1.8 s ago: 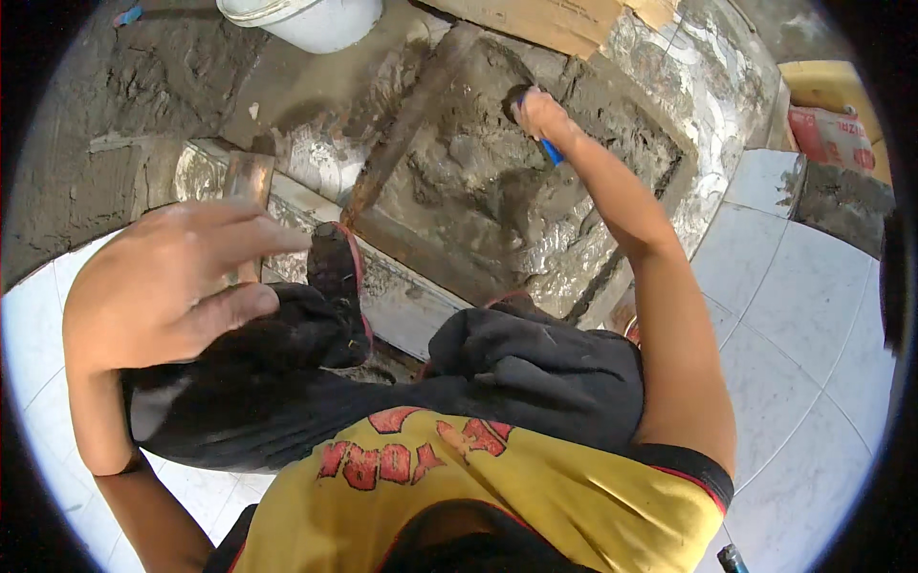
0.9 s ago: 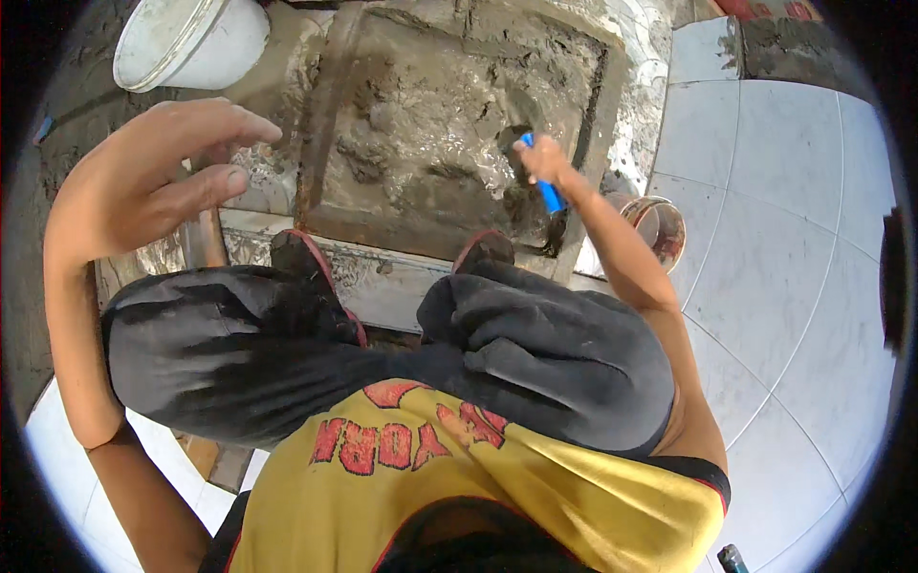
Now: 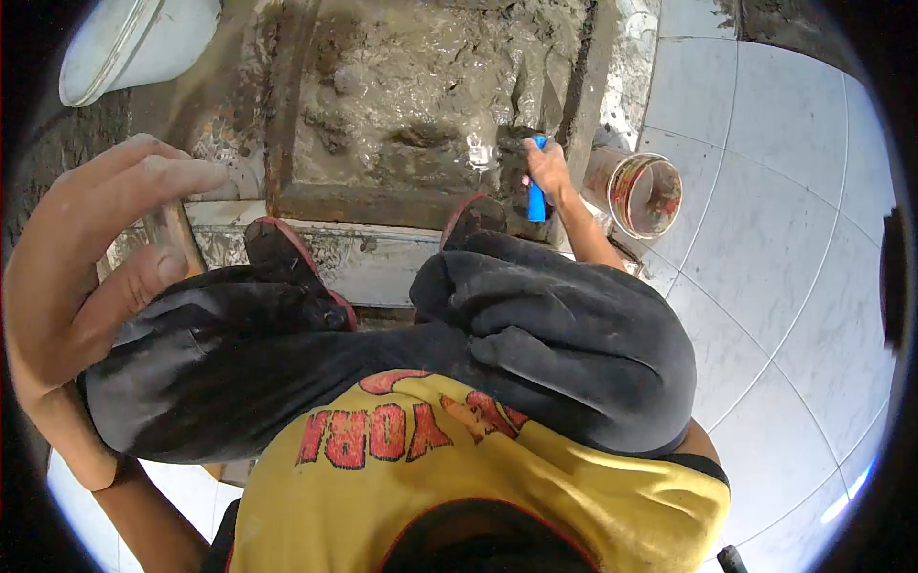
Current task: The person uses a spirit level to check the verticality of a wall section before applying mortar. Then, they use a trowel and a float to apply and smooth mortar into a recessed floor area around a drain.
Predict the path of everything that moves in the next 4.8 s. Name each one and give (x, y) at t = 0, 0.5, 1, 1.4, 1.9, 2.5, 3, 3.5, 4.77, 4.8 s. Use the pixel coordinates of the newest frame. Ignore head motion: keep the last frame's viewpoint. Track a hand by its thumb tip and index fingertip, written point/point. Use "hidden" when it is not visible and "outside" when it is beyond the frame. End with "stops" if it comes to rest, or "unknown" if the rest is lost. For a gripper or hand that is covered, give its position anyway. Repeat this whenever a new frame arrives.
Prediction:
pointed trowel with blue handle: (538, 139) (517, 116) (516, 115) (512, 120) (515, 116) (585, 75) (529, 82) (504, 97) (491, 87) (494, 90)
rectangular plastering float: (172, 238) (172, 238) (172, 238) (172, 238) (172, 238) (172, 238) (181, 144) (241, 52) (279, 95) (276, 93)
left hand: (176, 268)/(194, 168) (157, 262)/(187, 176) (189, 294)/(232, 193) (197, 292)/(234, 195) (173, 231)/(196, 173) (181, 280)/(170, 273) (183, 110)/(185, 94) (258, 46)/(281, 15) (297, 54)/(282, 54) (294, 54)/(279, 54)
right hand: (525, 140)/(530, 157) (500, 128)/(521, 127) (496, 124)/(515, 129) (494, 148)/(513, 143) (502, 135)/(510, 148) (557, 91)/(572, 83) (514, 112)/(525, 115) (528, 140)/(530, 113) (502, 116)/(509, 88) (505, 114)/(512, 87)

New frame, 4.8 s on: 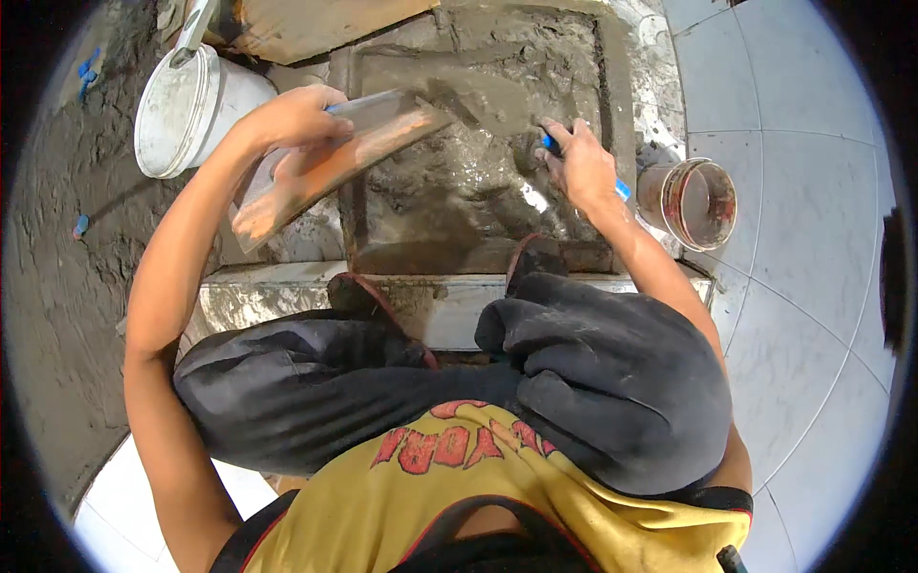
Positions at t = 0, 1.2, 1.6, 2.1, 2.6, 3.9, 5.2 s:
pointed trowel with blue handle: (531, 132) (496, 163) (491, 165) (561, 152) (438, 207) (493, 169) (477, 158)
rectangular plastering float: (339, 162) (399, 116) (413, 142) (364, 161) (365, 191) (338, 160) (299, 129)
left hand: (347, 129)/(336, 129) (399, 140)/(382, 87) (416, 164)/(403, 108) (371, 134)/(364, 135) (352, 183)/(375, 191) (332, 126)/(355, 125) (314, 128)/(319, 123)
right hand: (547, 153)/(547, 126) (516, 198)/(523, 180) (519, 192)/(514, 173) (561, 179)/(577, 179) (440, 247)/(458, 233) (495, 191)/(516, 187) (465, 182)/(488, 186)

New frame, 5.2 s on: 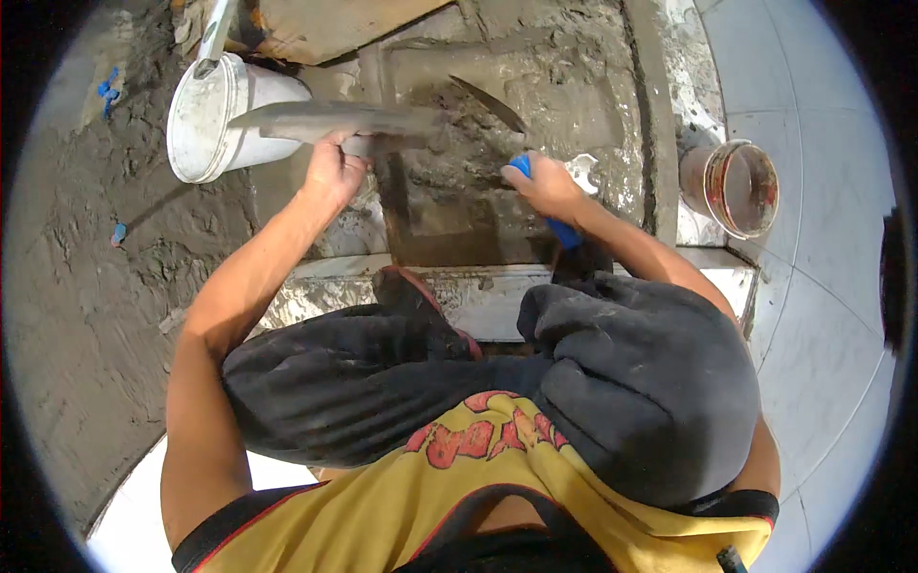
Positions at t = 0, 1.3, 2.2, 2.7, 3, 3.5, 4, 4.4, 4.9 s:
pointed trowel with blue handle: (518, 149) (548, 125) (555, 158) (506, 132) (527, 150) (530, 153) (554, 162) (496, 178) (511, 167)
rectangular plastering float: (337, 126) (378, 146) (339, 110) (350, 102) (345, 82) (405, 125) (333, 115) (318, 116) (341, 121)
left hand: (351, 125)/(356, 120) (369, 125)/(373, 120) (330, 102)/(355, 90) (338, 95)/(370, 81) (347, 98)/(357, 86) (364, 115)/(379, 120) (355, 116)/(369, 103) (333, 122)/(333, 110) (340, 133)/(357, 119)
right hand: (507, 173)/(530, 176) (543, 179)/(570, 168) (545, 186)/(567, 171) (483, 161)/(504, 165) (501, 182)/(528, 179) (532, 175)/(545, 155) (551, 193)/(574, 185) (497, 216)/(521, 200) (517, 209)/(535, 190)

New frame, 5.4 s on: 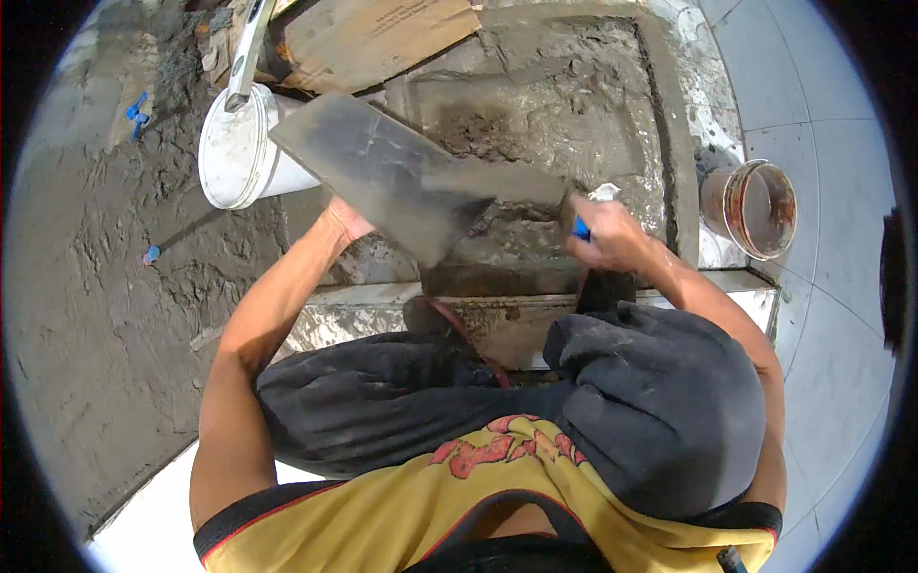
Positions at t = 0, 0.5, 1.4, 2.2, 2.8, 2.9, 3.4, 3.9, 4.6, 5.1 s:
pointed trowel with blue handle: (556, 203) (547, 146) (565, 207) (538, 224) (555, 139) (559, 150) (566, 184) (578, 227) (685, 279) (694, 127)
rectangular plastering float: (380, 175) (403, 196) (381, 183) (391, 192) (309, 227) (316, 258) (412, 224) (406, 116) (272, 178) (229, 186)
left hand: (384, 162)/(410, 159) (415, 180)/(443, 184) (381, 185)/(408, 184) (389, 185)/(424, 186) (299, 213)/(319, 203) (237, 233)/(254, 223) (315, 153)/(336, 142) (383, 125)/(388, 124) (227, 196)/(238, 179) unknown
right hand: (573, 233)/(582, 208) (545, 171)/(561, 160) (581, 224)/(588, 230) (562, 266)/(563, 237) (554, 163)/(563, 150) (556, 185)/(568, 187) (552, 215)/(575, 204) (545, 249)/(572, 254) (690, 322)/(698, 320) (714, 157)/(721, 154)

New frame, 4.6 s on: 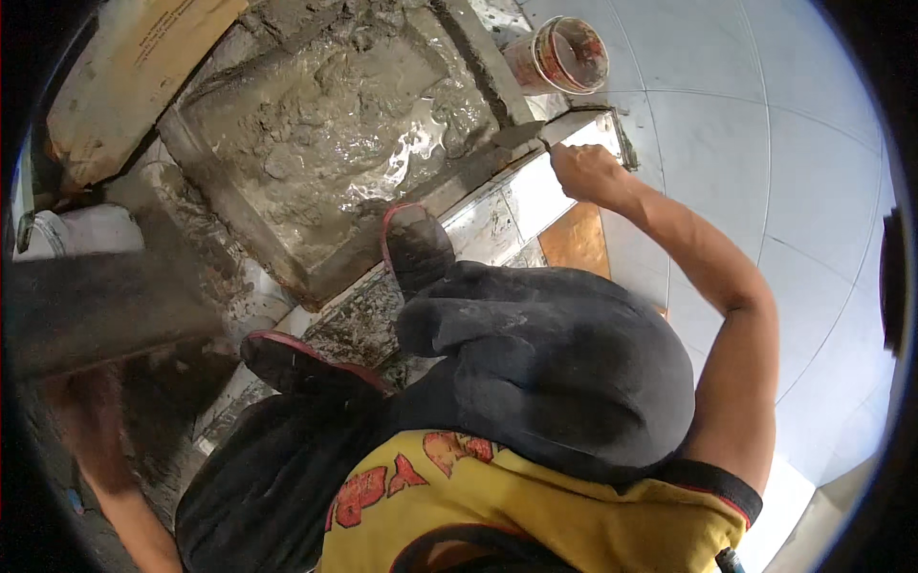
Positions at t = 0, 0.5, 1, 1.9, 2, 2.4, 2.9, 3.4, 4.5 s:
pointed trowel with blue handle: (536, 140) (488, 14) (426, 58) (402, 95) (405, 107) (459, 82) (424, 121) (407, 149) (411, 156)
rectangular plastering float: (100, 312) (70, 359) (49, 405) (46, 318) (47, 318) (44, 379) (39, 361) hidden hidden
right hand: (565, 170)/(569, 165) (518, 30)/(522, 25) (418, 63)/(432, 86) (397, 109)/(416, 104) (404, 121)/(425, 115) (443, 83)/(460, 97) (408, 143)/(422, 149) (385, 134)/(371, 154) (388, 141)/(375, 155)

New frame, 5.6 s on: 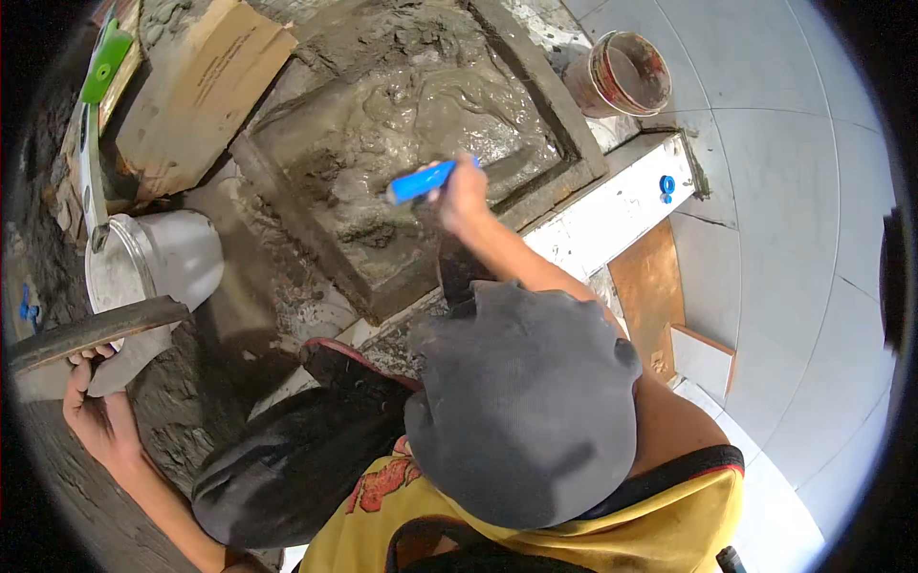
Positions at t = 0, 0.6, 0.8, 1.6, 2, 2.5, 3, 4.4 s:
pointed trowel with blue handle: (473, 162) (434, 132) (467, 147) (474, 127) (479, 88) (474, 108) (411, 44) (371, 54)
rectangular plastering float: (100, 341) (98, 330) (102, 340) (113, 320) (114, 326) (120, 304) (114, 321) (138, 403)
left hand: (80, 368)/(77, 345) (79, 359)/(77, 341) (87, 368)/(85, 350) (87, 357)/(84, 342) (96, 369)/(91, 352) (105, 340)/(101, 331) (84, 370)/(80, 348) (112, 446)/(105, 432)
right hand: (458, 151)/(441, 161) (418, 130)/(411, 145) (453, 157)/(455, 168) (458, 137)/(467, 152) (489, 113)/(500, 100) (483, 137)/(497, 126) (432, 46)/(435, 37) (405, 46)/(407, 42)

